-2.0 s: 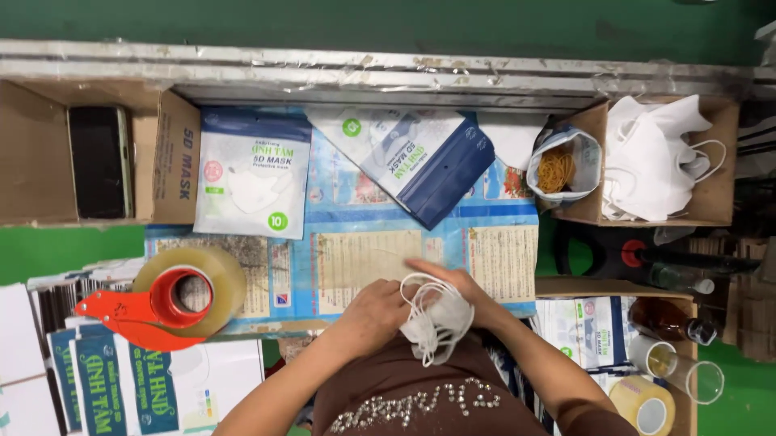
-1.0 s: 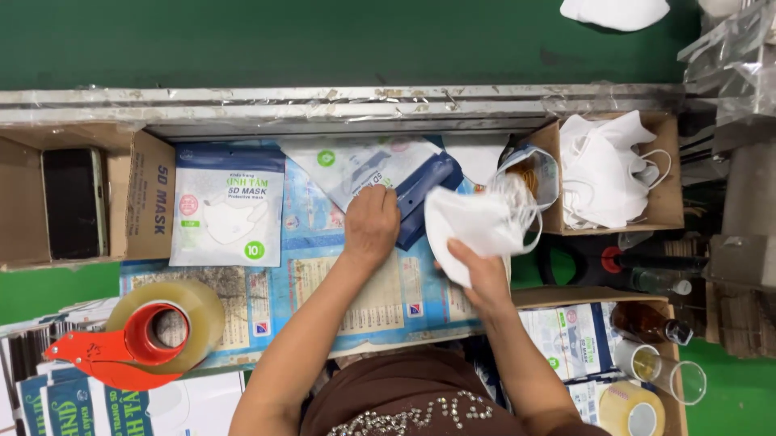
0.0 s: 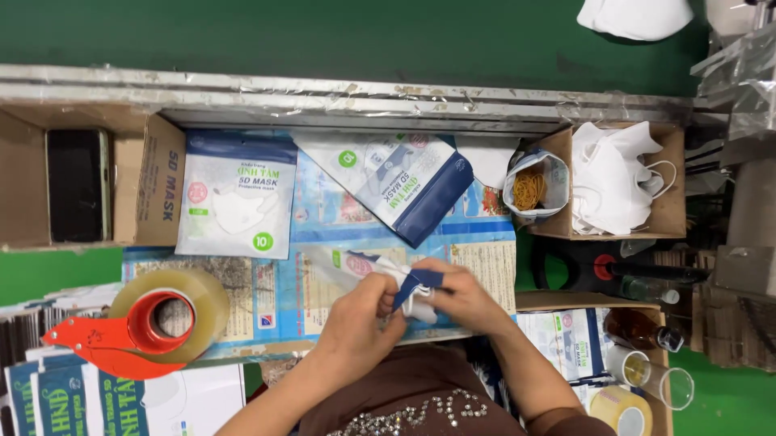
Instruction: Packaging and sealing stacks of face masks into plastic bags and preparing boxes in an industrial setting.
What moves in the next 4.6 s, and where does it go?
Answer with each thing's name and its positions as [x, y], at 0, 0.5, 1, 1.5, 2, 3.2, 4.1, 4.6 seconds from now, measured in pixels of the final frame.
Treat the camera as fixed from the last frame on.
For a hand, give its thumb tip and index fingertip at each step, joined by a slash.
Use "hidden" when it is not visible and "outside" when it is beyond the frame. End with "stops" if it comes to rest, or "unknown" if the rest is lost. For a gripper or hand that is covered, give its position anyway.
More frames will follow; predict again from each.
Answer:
blue and white plastic mask bag: [373, 279] [405, 314] [413, 321] [390, 313] [400, 312] [252, 189] stops
left hand: [402, 312]/[393, 293] [412, 325]/[410, 304] [408, 317]/[412, 307] [389, 291]/[379, 289] [387, 287]/[386, 274] [362, 209]/[341, 185] [374, 218]/[355, 195] [340, 206]/[313, 184]
right hand: [418, 303]/[410, 285] [430, 318]/[420, 307] [413, 328]/[413, 308] [423, 322]/[426, 320] [435, 342]/[432, 319] [444, 57]/[462, 22] [463, 58]/[485, 24] [462, 59]/[483, 25]

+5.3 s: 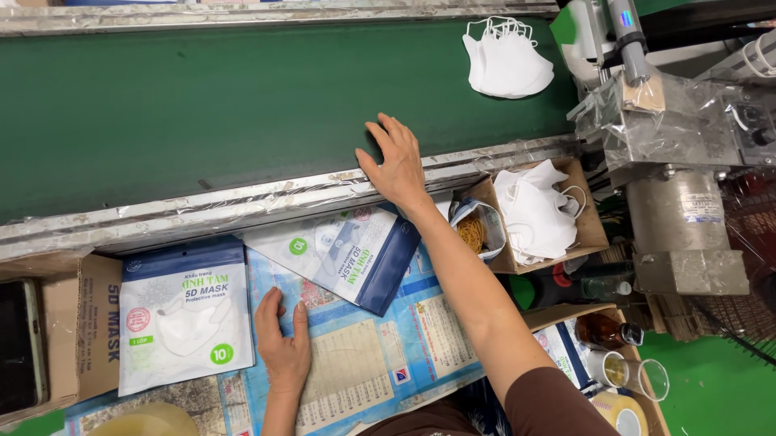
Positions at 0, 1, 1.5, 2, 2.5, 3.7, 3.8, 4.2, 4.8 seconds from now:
stack of white face masks: [508, 65] [508, 65] [362, 142] [350, 373] [365, 386] [445, 294] [436, 299] [435, 302] [403, 294]
blue and white plastic mask bag: [344, 253] [344, 253] [344, 253] [344, 253] [344, 253] [344, 253] [341, 269] [342, 269] [343, 282]
left hand: [301, 305]/[278, 292] [295, 309]/[280, 296] [299, 308]/[275, 292] [347, 381]/[340, 353] [364, 434]/[358, 385] [371, 299]/[368, 281] [372, 292]/[369, 283] [375, 289]/[372, 283] [362, 314]/[359, 309]
right hand: [360, 153]/[370, 124] [364, 104]/[385, 39] [389, 160]/[386, 140] [377, 405]/[361, 329] [387, 398]/[376, 373] [426, 309]/[413, 304] [418, 313]/[411, 296] [414, 316]/[410, 296] [385, 312]/[381, 298]

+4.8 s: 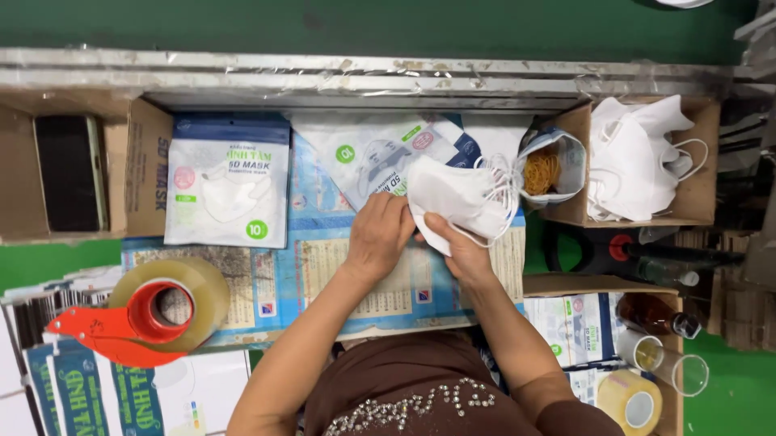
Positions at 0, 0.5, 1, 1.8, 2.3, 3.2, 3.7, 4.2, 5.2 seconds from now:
stack of white face masks: [456, 201] [455, 225] [455, 240] [450, 261] [425, 264] hidden hidden hidden hidden
blue and white plastic mask bag: [394, 170] [372, 186] [372, 194] [368, 220] [367, 262] [389, 310] [378, 311] [381, 309] [391, 302]
left hand: [406, 209]/[404, 202] [408, 241]/[406, 229] [398, 226]/[395, 217] [394, 257]/[387, 244] [416, 285]/[400, 269] [406, 306]/[402, 279] [380, 272]/[400, 248] [385, 278]/[397, 262] [388, 290]/[384, 280]
right hand: [430, 216]/[429, 200] [427, 242]/[426, 222] [430, 258]/[432, 246] [414, 267]/[408, 250] [415, 274]/[419, 242] [416, 314]/[412, 293] [414, 279]/[406, 278] [395, 276]/[385, 272] [419, 284]/[441, 237]

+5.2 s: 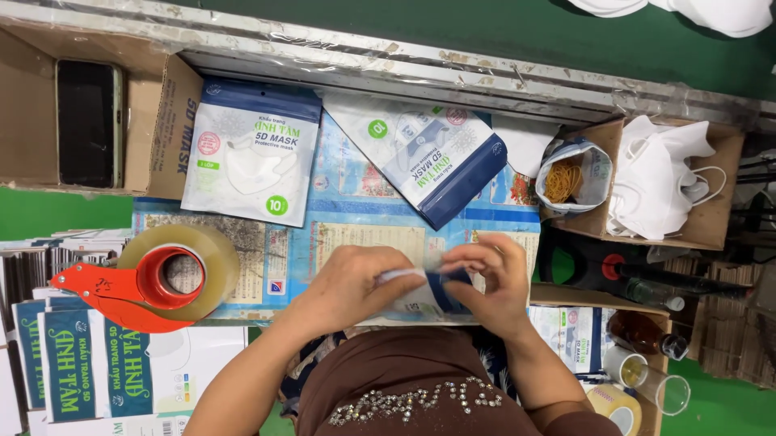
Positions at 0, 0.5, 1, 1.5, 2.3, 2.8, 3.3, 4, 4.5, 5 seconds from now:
blue and white plastic mask bag: [412, 297] [412, 292] [410, 272] [273, 120] [253, 145] stops
stack of white face masks: [609, 6] [609, 6] [609, 6] [609, 6] outside [406, 269] [419, 306] [459, 324] [511, 229] [512, 233]
left hand: [421, 285]/[415, 275] [427, 281]/[426, 270] [401, 246]/[393, 241] [274, 124]/[200, 73] [338, 144]/[283, 88] [397, 257]/[393, 209] [414, 309]/[419, 281] [465, 325]/[491, 305] [450, 186]/[448, 181] [450, 180]/[451, 177]
right hand: [448, 283]/[477, 239] [434, 282]/[431, 271] [449, 298]/[447, 294] [401, 132]/[420, 68] [446, 28]/outside [405, 267]/[409, 226] [418, 297]/[422, 269] [440, 313]/[436, 296] [479, 233]/[475, 214] [477, 238]/[478, 219]

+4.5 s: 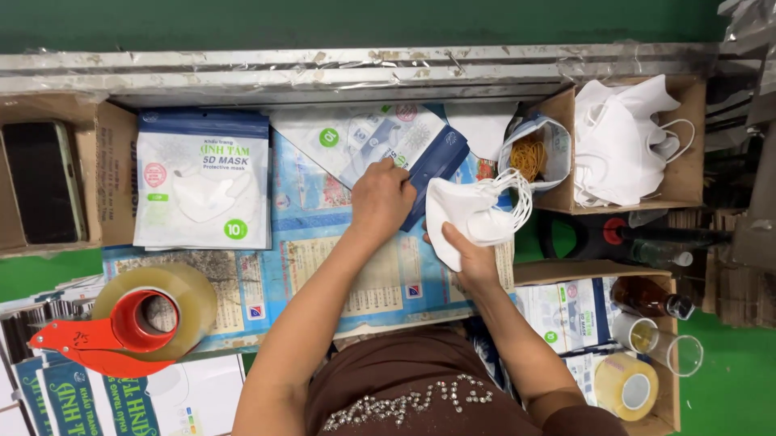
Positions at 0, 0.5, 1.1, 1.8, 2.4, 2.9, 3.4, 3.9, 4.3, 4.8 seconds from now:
stack of white face masks: [468, 218] [468, 221] [432, 223] [412, 269] hidden hidden hidden hidden hidden hidden
blue and white plastic mask bag: [382, 155] [382, 152] [384, 174] [368, 245] [414, 295] [397, 277] [212, 168] [204, 178] stops
stack of white face masks: outside outside outside outside outside outside outside outside [359, 250] [377, 268]
left hand: [409, 185]/[406, 180] [408, 179]/[409, 176] [379, 213]/[378, 206] [409, 282]/[395, 268] [415, 293]/[412, 284] [374, 255]/[359, 256] [222, 172]/[148, 132] [250, 152]/[190, 109] [358, 261]/[353, 224] [368, 315]/[366, 266]
right hand: [445, 226]/[440, 208] [444, 232]/[444, 213] [418, 236]/[420, 215] [417, 289]/[407, 250] [438, 288]/[440, 254] [433, 289]/[440, 292] [269, 55]/outside outside [386, 281]/[382, 211] [399, 293]/[400, 253]

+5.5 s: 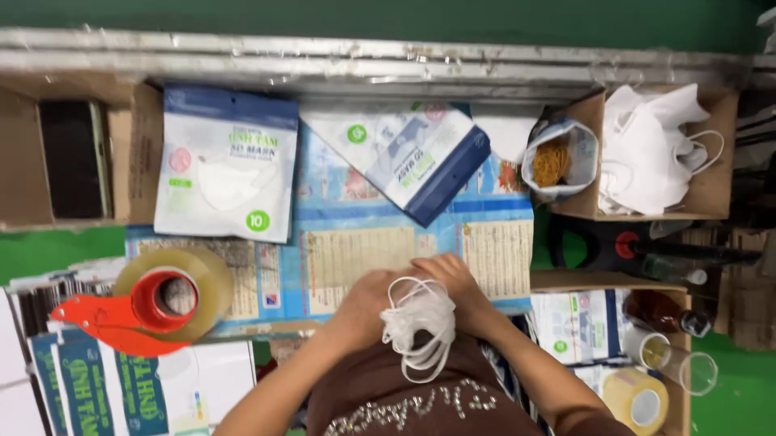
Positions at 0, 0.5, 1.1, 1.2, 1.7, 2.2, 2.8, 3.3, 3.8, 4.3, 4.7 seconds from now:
stack of white face masks: [420, 317] [512, 213] [506, 217] [505, 216] [478, 223] [460, 261] hidden hidden hidden hidden hidden
blue and white plastic mask bag: [405, 155] [402, 149] [401, 152] [400, 149] [414, 171] [403, 226] [422, 282] [413, 289] [340, 222] [210, 144] [177, 141]
stack of white face masks: outside outside outside outside outside outside outside outside outside outside [316, 98]
left hand: [410, 315]/[420, 288] [443, 185]/[439, 169] [438, 173]/[433, 172] [436, 177]/[435, 171] [416, 186]/[414, 185] [439, 267]/[438, 258] [435, 274]/[431, 251] [434, 277]/[420, 276] [314, 212]/[274, 181] [213, 151]/[173, 127] [318, 162]/[278, 113]
right hand: [422, 294]/[416, 259] [476, 224]/[474, 205] [467, 229]/[467, 211] [468, 232]/[467, 214] [442, 229]/[440, 212] [442, 260]/[442, 234] [454, 275]/[447, 249] [437, 285]/[436, 277] [411, 226]/[409, 218] outside [377, 132]/[373, 87]

